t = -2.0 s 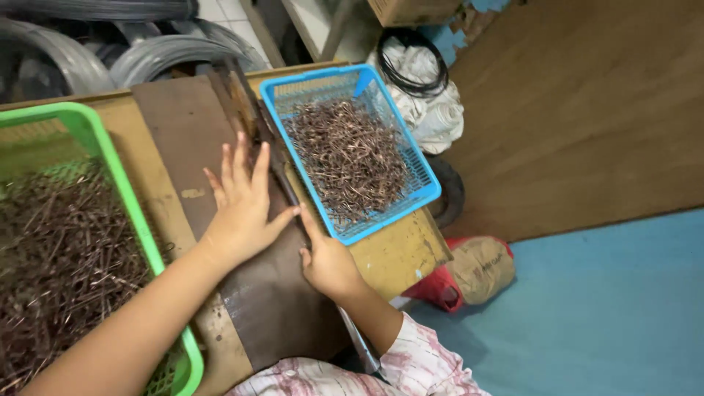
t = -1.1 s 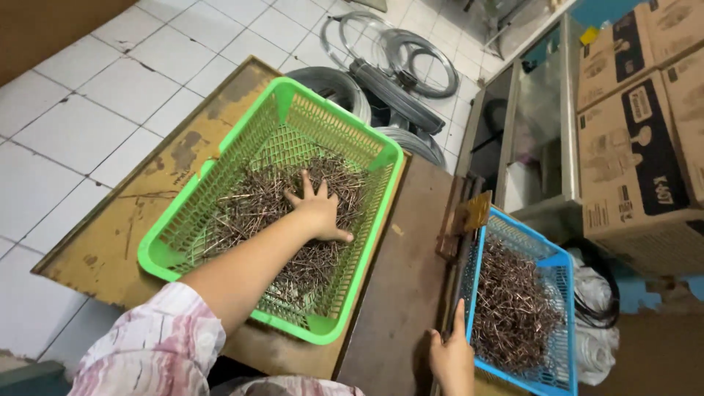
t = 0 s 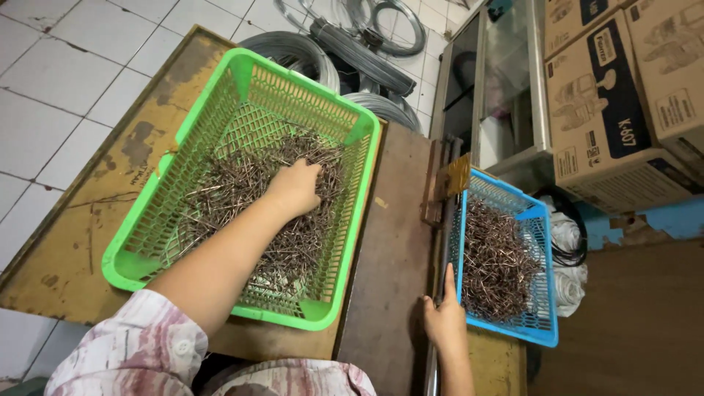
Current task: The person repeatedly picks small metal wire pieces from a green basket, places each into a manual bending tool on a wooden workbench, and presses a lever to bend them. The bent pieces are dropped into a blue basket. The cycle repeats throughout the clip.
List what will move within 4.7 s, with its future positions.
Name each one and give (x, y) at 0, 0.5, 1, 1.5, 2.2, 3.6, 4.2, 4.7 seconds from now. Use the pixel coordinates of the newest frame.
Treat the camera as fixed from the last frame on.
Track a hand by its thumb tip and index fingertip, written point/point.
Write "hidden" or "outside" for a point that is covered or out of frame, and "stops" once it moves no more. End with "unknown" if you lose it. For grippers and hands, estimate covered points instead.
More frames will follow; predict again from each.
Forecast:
U-shaped copper wire piece: hidden hidden hidden hidden hidden (324, 157) (406, 197) (417, 194)
left hand: (311, 202)/(314, 174) (308, 177)/(308, 151) (318, 174)/(317, 139) (311, 164)/(303, 142) (313, 155)/(322, 142) (317, 170)/(321, 148) (371, 198)/(378, 200) (387, 194)/(393, 193)
right hand: (430, 303)/(454, 265) (430, 303)/(453, 267) (429, 304)/(453, 269) (427, 304)/(450, 267) (426, 304)/(450, 267) (423, 306)/(449, 270) (417, 310)/(444, 274) (431, 311)/(452, 272)

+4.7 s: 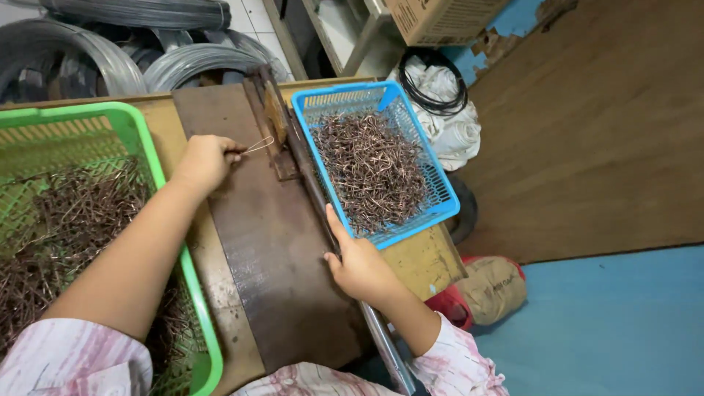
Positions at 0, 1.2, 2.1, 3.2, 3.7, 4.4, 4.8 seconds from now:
U-shaped copper wire piece: (255, 146) (286, 135) (289, 135) (286, 138) (286, 138) hidden hidden
left hand: (235, 162)/(241, 155) (269, 147)/(276, 141) (271, 144)/(278, 139) (373, 198)/(375, 169) (370, 193)/(370, 170) (366, 195)/(368, 170) (364, 198)/(367, 173)
right hand: (327, 259)/(327, 207) (337, 260)/(335, 208) (335, 261)/(332, 209) (331, 260)/(339, 229) (328, 261)/(338, 226) (328, 261)/(339, 227) (330, 258)/(339, 232)

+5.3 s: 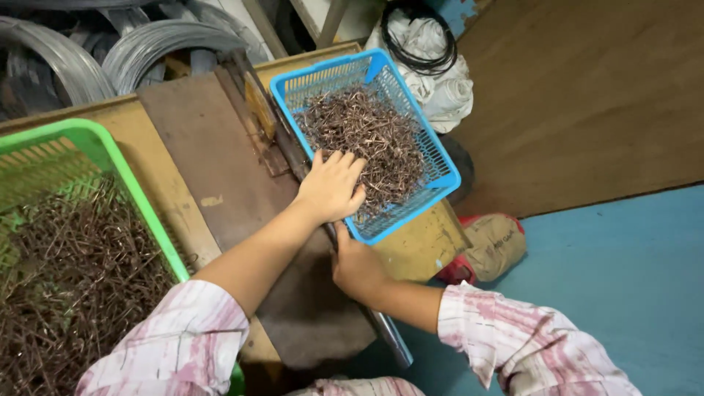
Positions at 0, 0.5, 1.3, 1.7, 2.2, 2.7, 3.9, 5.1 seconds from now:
U-shaped copper wire piece: hidden hidden (254, 129) (255, 131) (256, 133) (259, 134) (297, 159) hidden
left hand: (362, 189)/(360, 165) (366, 192)/(364, 165) (250, 141)/(246, 130) (252, 140)/(247, 138) (253, 139)/(246, 138) (252, 141)/(249, 139) (289, 177)/(287, 172) (321, 169)/(272, 84)
right hand: (336, 255)/(339, 223) (329, 251)/(337, 222) (328, 253)/(324, 208) (329, 253)/(325, 207) (333, 251)/(324, 207) (336, 256)/(325, 206) (330, 260)/(322, 213) (335, 257)/(329, 210)

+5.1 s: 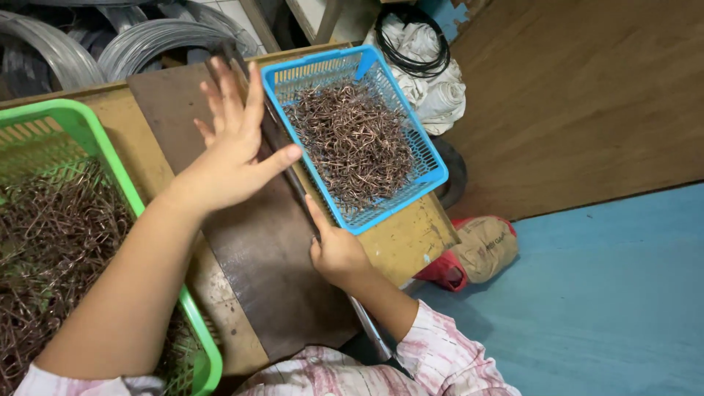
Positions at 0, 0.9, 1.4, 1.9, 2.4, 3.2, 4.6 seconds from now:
long steel lever handle: (304, 201) (307, 198) (298, 186) (298, 186) (301, 187) (305, 184) (293, 192)
left hand: (301, 149)/(258, 65) (231, 252)/(197, 184) (132, 233)/(56, 194) (119, 240)/(51, 196) (120, 233)/(80, 209) (44, 212)/outside (13, 201)/(23, 191)
right hand: (317, 244)/(314, 197) (314, 239)/(312, 189) (313, 229)/(307, 180) (314, 225)/(307, 177) (316, 227)/(309, 179) (319, 222)/(312, 175) (301, 233)/(298, 185)

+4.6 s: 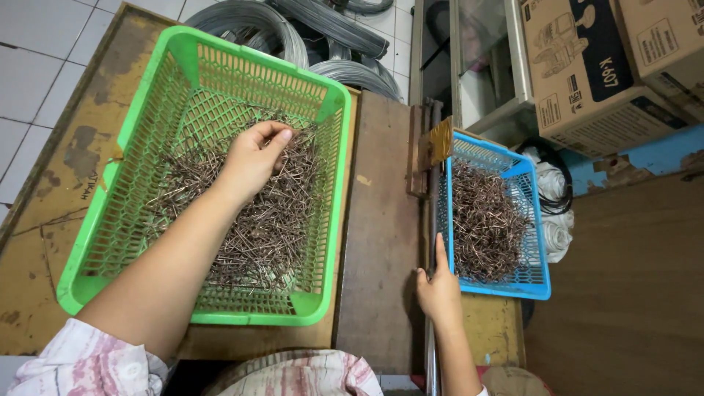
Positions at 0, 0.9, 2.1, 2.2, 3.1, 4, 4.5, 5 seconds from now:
long steel lever handle: (432, 239) (434, 238) (434, 238) (434, 238) (436, 238) (431, 243) (456, 238) (464, 235)
U-shaped copper wire piece: hidden hidden hidden hidden (298, 157) (343, 176) (403, 164) (412, 162)
left hand: (288, 134)/(293, 132) (294, 140)/(293, 133) (308, 151)/(304, 140) (308, 147)/(305, 136) (298, 172)/(281, 141) (328, 194)/(333, 183) (384, 164)/(385, 168) (398, 163)/(405, 160)
right hand: (418, 274)/(438, 236) (419, 273)/(440, 233) (422, 274)/(441, 235) (422, 274)/(441, 236) (421, 276)/(442, 236) (418, 278)/(440, 239) (447, 278)/(461, 235) (455, 279)/(467, 236)

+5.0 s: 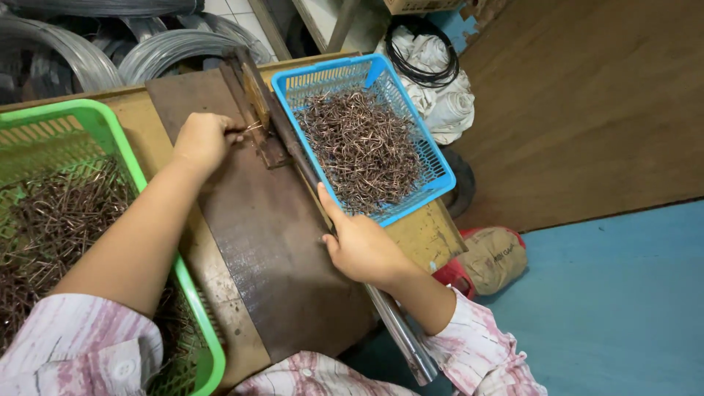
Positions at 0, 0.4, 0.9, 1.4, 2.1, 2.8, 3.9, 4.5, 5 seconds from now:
long steel lever handle: (316, 191) (315, 190) (313, 189) (312, 190) (312, 190) (317, 192) (322, 205) stops
U-shaped copper wire piece: (250, 129) (258, 125) (266, 124) (269, 122) (271, 124) (277, 114) hidden hidden hidden
left hand: (236, 139)/(242, 131) (243, 135)/(249, 126) (253, 135)/(259, 126) (255, 132)/(261, 121) (255, 133)/(260, 125) (270, 120)/(263, 85) (363, 190)/(366, 159) (362, 191)/(366, 163) (361, 195)/(368, 166)
right hand: (330, 241)/(321, 188) (325, 245)/(322, 191) (326, 244)/(322, 192) (325, 242)/(320, 191) (324, 242)/(318, 190) (326, 238)/(338, 199) (322, 241)/(333, 213) (324, 243)/(336, 232) (323, 240)/(333, 221)

